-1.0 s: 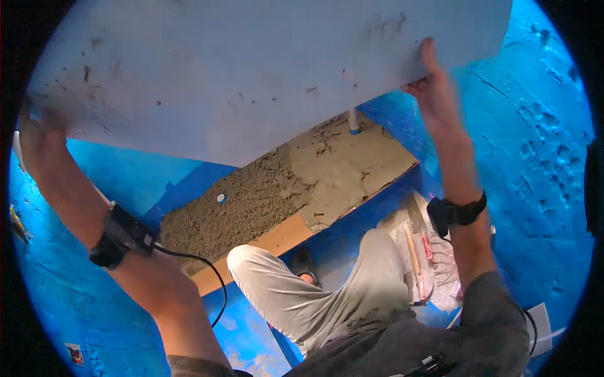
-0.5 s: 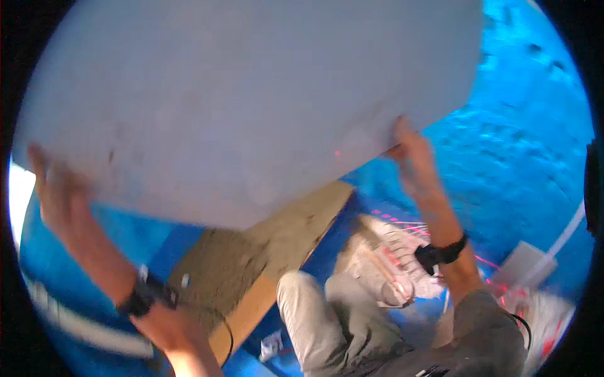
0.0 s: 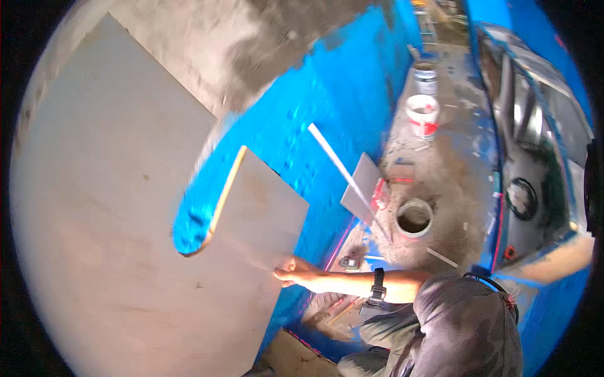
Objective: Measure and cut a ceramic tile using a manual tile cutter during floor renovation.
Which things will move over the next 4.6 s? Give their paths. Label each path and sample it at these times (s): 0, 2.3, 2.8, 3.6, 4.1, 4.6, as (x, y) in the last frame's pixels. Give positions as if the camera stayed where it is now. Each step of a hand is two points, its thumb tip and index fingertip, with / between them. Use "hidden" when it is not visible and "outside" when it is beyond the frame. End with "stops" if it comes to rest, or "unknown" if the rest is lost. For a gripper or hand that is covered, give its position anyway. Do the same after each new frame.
large notched ceramic tile: (142, 226) (426, 90) (425, 85) (394, 48) (417, 65) (421, 87)

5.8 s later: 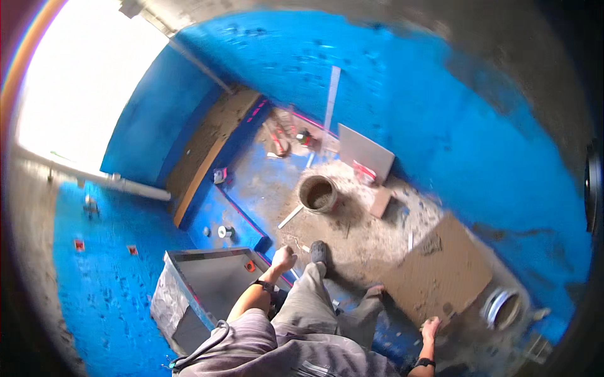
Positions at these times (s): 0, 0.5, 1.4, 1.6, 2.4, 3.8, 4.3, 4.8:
red-handled trowel: (278, 127) (278, 127) (278, 127) (278, 127) (278, 117) (243, 101) (219, 98) (223, 93)
left hand: (294, 255)/(291, 253) (235, 243)/(237, 245) (204, 178)/(205, 181) (209, 168)/(209, 169) (173, 115)/(173, 113) (177, 120)/(179, 119) stops
right hand: (426, 316)/(427, 318) (357, 236)/(360, 240) (257, 120)/(261, 120) (270, 118)/(275, 115) (280, 122)/(284, 120) (247, 100)/(250, 97) (222, 97)/(223, 99) (223, 92)/(224, 94)

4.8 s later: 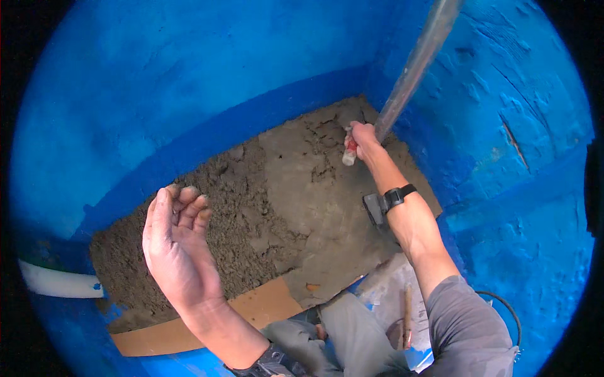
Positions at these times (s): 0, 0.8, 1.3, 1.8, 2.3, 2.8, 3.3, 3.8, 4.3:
red-handled trowel: (351, 124) (351, 113) (336, 133) (353, 137) (312, 168) (250, 185) (277, 240) (263, 186) (326, 177)
left hand: (158, 194)/(174, 187) (166, 194)/(182, 187) (130, 228)/(146, 216) (105, 282)/(115, 272) (99, 285)/(108, 277) (99, 294)/(108, 287) (104, 281)/(114, 274) (108, 287)/(116, 281) (103, 279)/(111, 272)
right hand: (352, 122)/(352, 129) (350, 110)/(350, 115) (349, 135)/(349, 143) (358, 154)/(366, 151) (329, 170)/(337, 182) (261, 188)/(267, 201) (306, 245)/(312, 233) (275, 193)/(286, 204) (343, 195)/(351, 189)

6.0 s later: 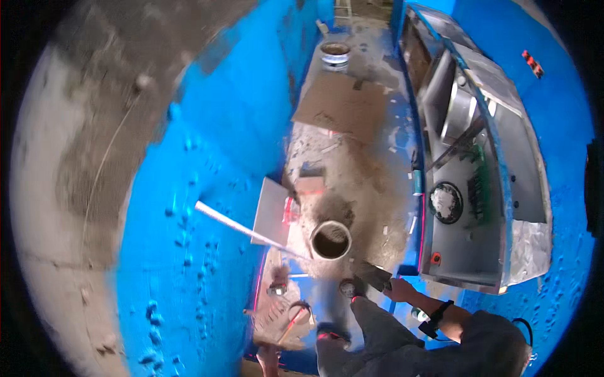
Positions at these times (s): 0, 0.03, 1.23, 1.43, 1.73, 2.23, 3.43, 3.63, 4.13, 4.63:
red-handled trowel: (377, 277) (383, 270) (407, 98) (397, 97) (392, 98) (387, 87) (343, 82) (327, 86) (313, 108) (333, 113)
left hand: (272, 343)/(272, 343) (272, 335)/(272, 336) (358, 111)/(355, 113) (382, 88)/(380, 88) (388, 91)/(386, 92) (378, 79)/(376, 82) (350, 83)/(345, 81) (349, 108)/(342, 107) (318, 135)/(320, 140) (315, 134)/(317, 138)
right hand: (384, 289)/(392, 284) (389, 285)/(397, 280) (409, 103)/(410, 107) (398, 100)/(400, 104) (394, 100)/(396, 103) (390, 88)/(394, 90) (353, 86)/(355, 86) (338, 87)/(339, 87) (325, 101)/(324, 100) (347, 106)/(343, 105)

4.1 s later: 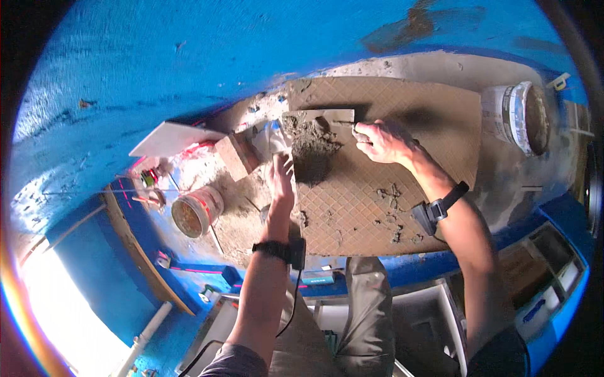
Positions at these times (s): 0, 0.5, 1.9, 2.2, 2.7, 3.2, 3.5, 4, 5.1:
red-handled trowel: (328, 119) (343, 164) (358, 229) (431, 232) (425, 193) (355, 227) (385, 241) (337, 241) (375, 255)
left hand: (274, 155)/(281, 152) (268, 152)/(281, 146) (293, 209)/(294, 208) (293, 206)/(294, 204) (305, 219)/(299, 205) (302, 215)/(305, 210) (298, 224)/(290, 209) (335, 233)/(332, 208) (305, 216)/(291, 197)
right hand: (363, 140)/(367, 137) (369, 195)/(372, 184) (387, 260)/(387, 250) (409, 253)/(415, 253) (402, 227)/(413, 221) (363, 259)/(367, 255) (367, 268)/(374, 267) (309, 259)/(316, 256) (352, 284)/(357, 283)

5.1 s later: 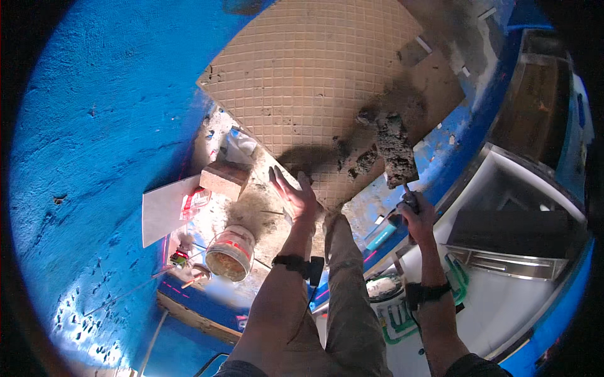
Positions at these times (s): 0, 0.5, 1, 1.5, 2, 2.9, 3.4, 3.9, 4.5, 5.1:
red-handled trowel: (398, 158) (400, 128) (378, 163) (330, 173) (269, 242) outside (200, 375) (192, 349) (190, 338) (191, 332)
left hand: (301, 173)/(275, 165) (368, 163)/(346, 141) (336, 169)/(311, 152) (326, 174)/(297, 159) (239, 268)/(194, 257) outside (197, 376)/outside (215, 360)/(222, 360) (275, 361)/(282, 361) (269, 364)/(276, 362)
right hand: (400, 205)/(405, 200) (406, 169)/(411, 169) (389, 204)/(394, 199) (341, 224)/(345, 218) (314, 299)/(317, 293) outside outside (198, 350)/(195, 347) (192, 338)/(190, 337) (189, 331)/(185, 328)

